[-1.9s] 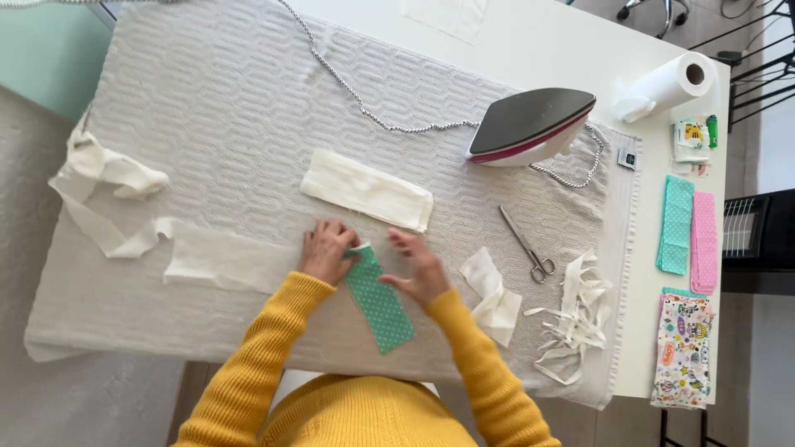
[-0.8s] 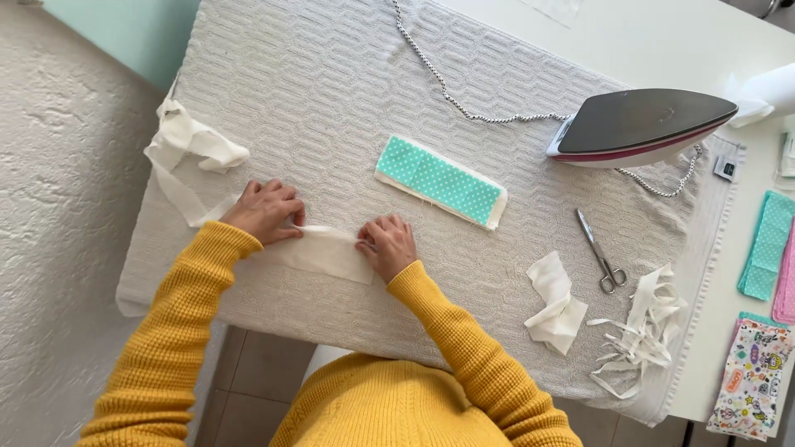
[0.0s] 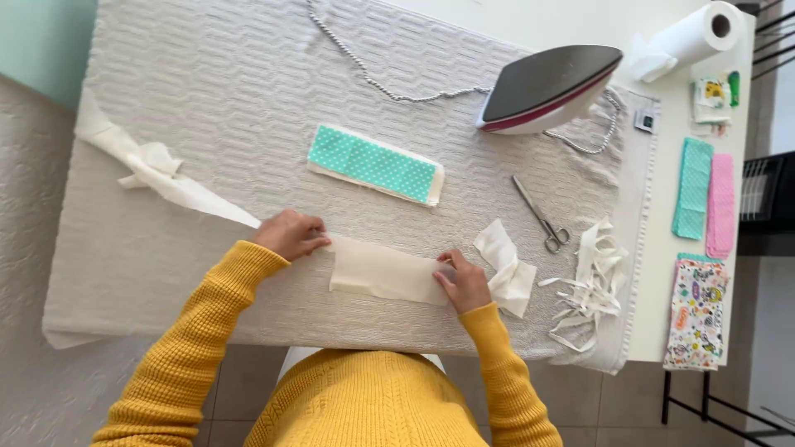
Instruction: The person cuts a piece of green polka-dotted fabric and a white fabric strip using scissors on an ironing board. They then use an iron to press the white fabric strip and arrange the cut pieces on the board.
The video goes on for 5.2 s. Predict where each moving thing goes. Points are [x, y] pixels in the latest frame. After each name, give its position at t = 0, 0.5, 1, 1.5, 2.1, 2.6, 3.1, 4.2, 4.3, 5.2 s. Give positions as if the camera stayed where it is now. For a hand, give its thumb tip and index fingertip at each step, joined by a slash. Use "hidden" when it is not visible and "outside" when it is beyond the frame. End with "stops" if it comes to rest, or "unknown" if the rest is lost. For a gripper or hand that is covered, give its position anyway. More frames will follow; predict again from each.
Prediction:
green polka-dot fabric piece: [371, 164] [371, 164] [366, 166] [367, 164] [368, 162] [391, 279] [396, 280] [407, 279] stops
long white fabric strip: [242, 217] [259, 222] stops
metal scissors: [542, 217] [542, 217] [542, 217] [542, 217] [542, 217] [542, 217] [542, 217] [545, 219] [548, 216] [487, 275]
left hand: [327, 245]/[321, 240] [382, 207]/[391, 183] [390, 219]/[401, 192] [405, 171]/[406, 161] [399, 174]/[397, 169] [355, 278]/[356, 273] [345, 279]/[340, 273] [377, 304]/[374, 288] [359, 296]/[354, 287] [371, 280]/[329, 269]
right hand: [433, 273]/[442, 259] [429, 180]/[432, 176] [422, 181]/[428, 178] [423, 182]/[430, 183] [407, 184]/[417, 163] [436, 279]/[439, 269] [441, 287]/[453, 276] [550, 240]/[563, 233] [551, 240]/[564, 228] [504, 274]/[483, 273]

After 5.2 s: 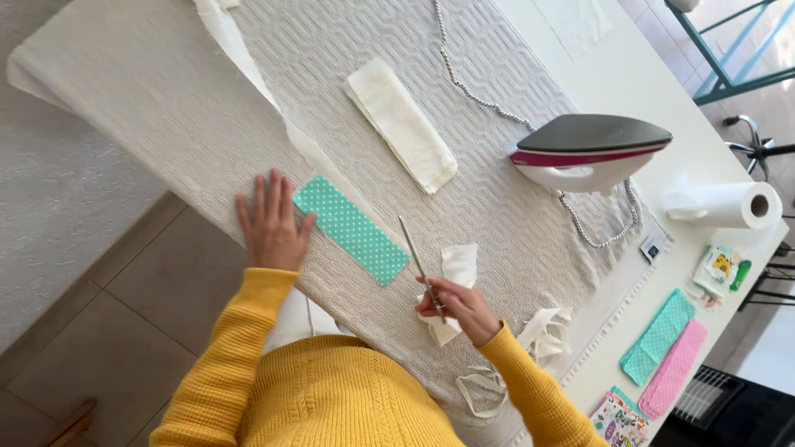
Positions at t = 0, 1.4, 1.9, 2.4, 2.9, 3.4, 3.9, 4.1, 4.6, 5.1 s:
green polka-dot fabric piece: [352, 230] [352, 230] [348, 205] [342, 197] [338, 188] [329, 172] [322, 163] stops
long white fabric strip: [267, 97] [267, 97] [262, 78] [259, 72] [256, 57] [242, 33] [229, 15] [222, 4] [222, 4] outside
metal scissors: [424, 276] [339, 307] [370, 264] [357, 247] [357, 247] [355, 245] [340, 233] [353, 243] [492, 304] [278, 243]
left hand: [317, 215]/[286, 177] [288, 231]/[284, 213] [315, 210]/[317, 217] [312, 215]/[318, 222] [309, 218]/[315, 223] [311, 220]/[316, 224] [312, 222]/[319, 224] [318, 231]/[324, 237] [464, 334]/[460, 325] [291, 167]/[302, 143]
right hand: [440, 288]/[422, 278] [327, 344]/[340, 341] [377, 301]/[383, 298] [354, 272]/[364, 274] [353, 275]/[365, 273] [351, 274]/[363, 271] [339, 264]/[352, 262] [351, 274]/[366, 272] [460, 327]/[471, 322] [255, 259]/[260, 272]

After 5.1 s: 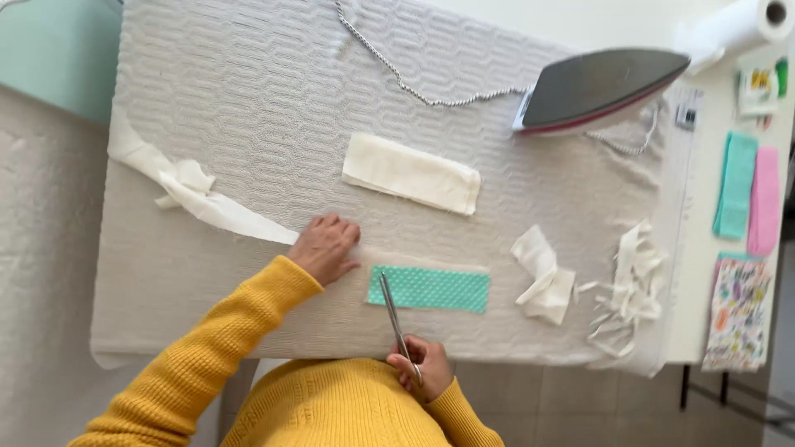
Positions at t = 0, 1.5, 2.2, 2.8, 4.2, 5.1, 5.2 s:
green polka-dot fabric piece: [429, 289] [434, 272] [437, 302] [381, 297] [394, 272] stops
long white fabric strip: [255, 226] [215, 203] stops
metal scissors: [399, 333] [485, 318] [441, 254] [333, 197] [395, 366] [392, 350] [389, 346]
left hand: [360, 266]/[352, 239] [393, 269]/[390, 232] [387, 290]/[379, 277] [386, 319]/[383, 305] [379, 332]/[381, 338] stops
right hand: [390, 356]/[397, 359] [455, 314]/[474, 310] [458, 280]/[451, 258] [363, 228]/[357, 204] [384, 395]/[394, 391] [382, 377]/[390, 378] [380, 375]/[390, 377]

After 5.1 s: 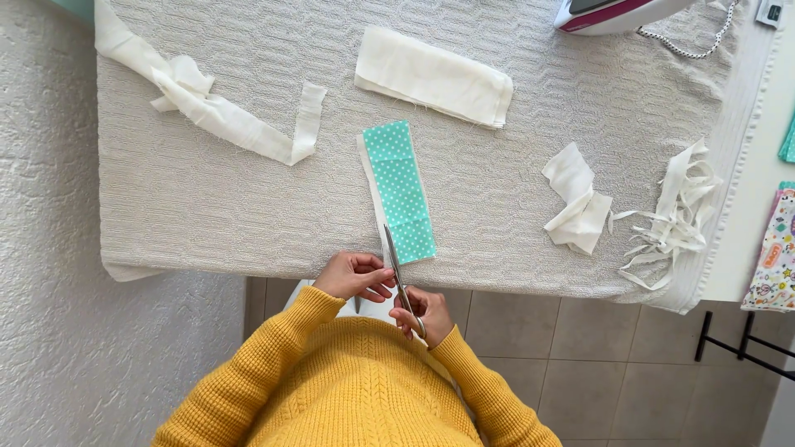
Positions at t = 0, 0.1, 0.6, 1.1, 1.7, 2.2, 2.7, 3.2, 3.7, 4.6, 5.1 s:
metal scissors: [401, 286] [399, 282] [397, 279] [397, 261] [393, 242] [389, 238] [385, 220] [382, 210] [383, 205] [383, 187] [530, 290]
thin white fabric offcut: [376, 209] [375, 209] [375, 207] [376, 203] [376, 199] [374, 198] [371, 195] [371, 193] [371, 193] [359, 184] [685, 248]
left hand: [389, 271]/[391, 275] [389, 271]/[391, 275] [382, 230]/[378, 234] [380, 231]/[382, 235] [381, 231]/[383, 233] [371, 192]/[371, 193] [369, 192]/[372, 193] [369, 192]/[372, 193] [369, 193]/[372, 192] [362, 193]/[365, 192] [688, 254]/[684, 245]
right hand: [389, 311]/[398, 313] [387, 309]/[398, 312] [385, 309]/[400, 316] [384, 287]/[396, 293] [382, 268]/[393, 277] [377, 269]/[391, 276] [374, 252]/[389, 260] [372, 240]/[386, 250] [371, 235]/[387, 243] [375, 216]/[385, 226] [507, 285]/[520, 280]

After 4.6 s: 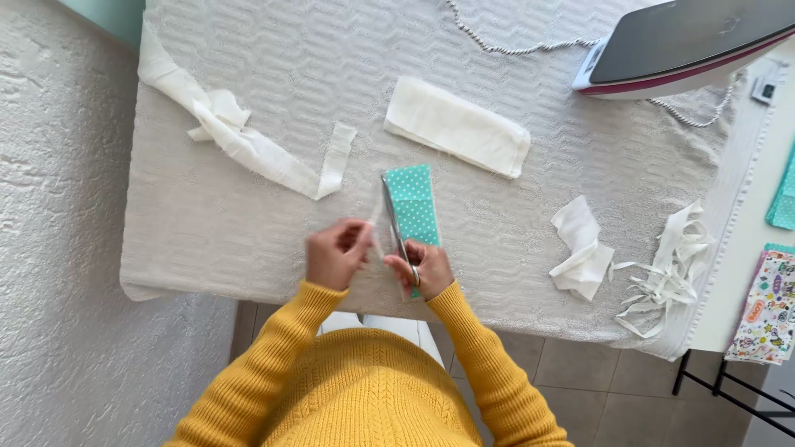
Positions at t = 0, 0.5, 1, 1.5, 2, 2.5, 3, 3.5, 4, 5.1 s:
green polka-dot fabric piece: [415, 228] [415, 228] [415, 228] [405, 230] [433, 126] [444, 126] stops
long white fabric strip: [246, 148] [246, 148] [246, 148] [246, 148] [246, 148] [232, 127] [338, 175] [375, 228] [407, 274] [409, 241]
metal scissors: [397, 233] [529, 331] [516, 264] [510, 261] stops
crumpled white fabric scrap: [581, 248] [581, 248] [581, 248] [581, 248] [581, 248] [581, 248] [581, 248] [581, 248] [581, 248] [617, 259]
thin white fabric offcut: [374, 228] [679, 305] hidden hidden hidden hidden hidden hidden hidden hidden
left hand: [377, 238]/[379, 236] [682, 311]/[678, 302] [395, 190]/[390, 151] [394, 193]/[398, 171] [395, 110]/[384, 90] [307, 177]/[294, 122] [328, 189]/[337, 140] [269, 133]/[278, 122] [451, 270]/[478, 240] [441, 285]/[455, 233]
right hand: [387, 259]/[396, 267] [508, 326]/[521, 321] [513, 300]/[529, 271] [391, 214]/[431, 167] [483, 153]/[507, 117] [423, 167]/[440, 141] [438, 234]/[428, 226] unknown

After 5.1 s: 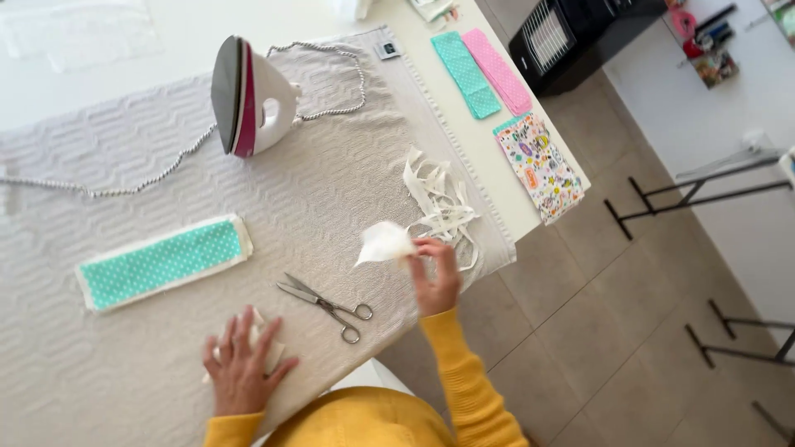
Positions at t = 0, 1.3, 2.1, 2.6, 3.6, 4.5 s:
bunch of white fabric trimmings: [441, 209] [512, 182] [548, 241] [622, 250] outside hidden
tiny white fabric sliver: hidden [442, 234] [503, 218] [596, 240] hidden hidden
left hand: [295, 364]/[269, 317] [509, 205]/[513, 186] [483, 234]/[481, 230] [563, 252]/[562, 242] outside [748, 184]/[734, 163]
right hand: [407, 255]/[416, 253] [514, 200]/[497, 195] [563, 221]/[548, 228] [639, 241]/[625, 250] outside [741, 186]/[751, 182]

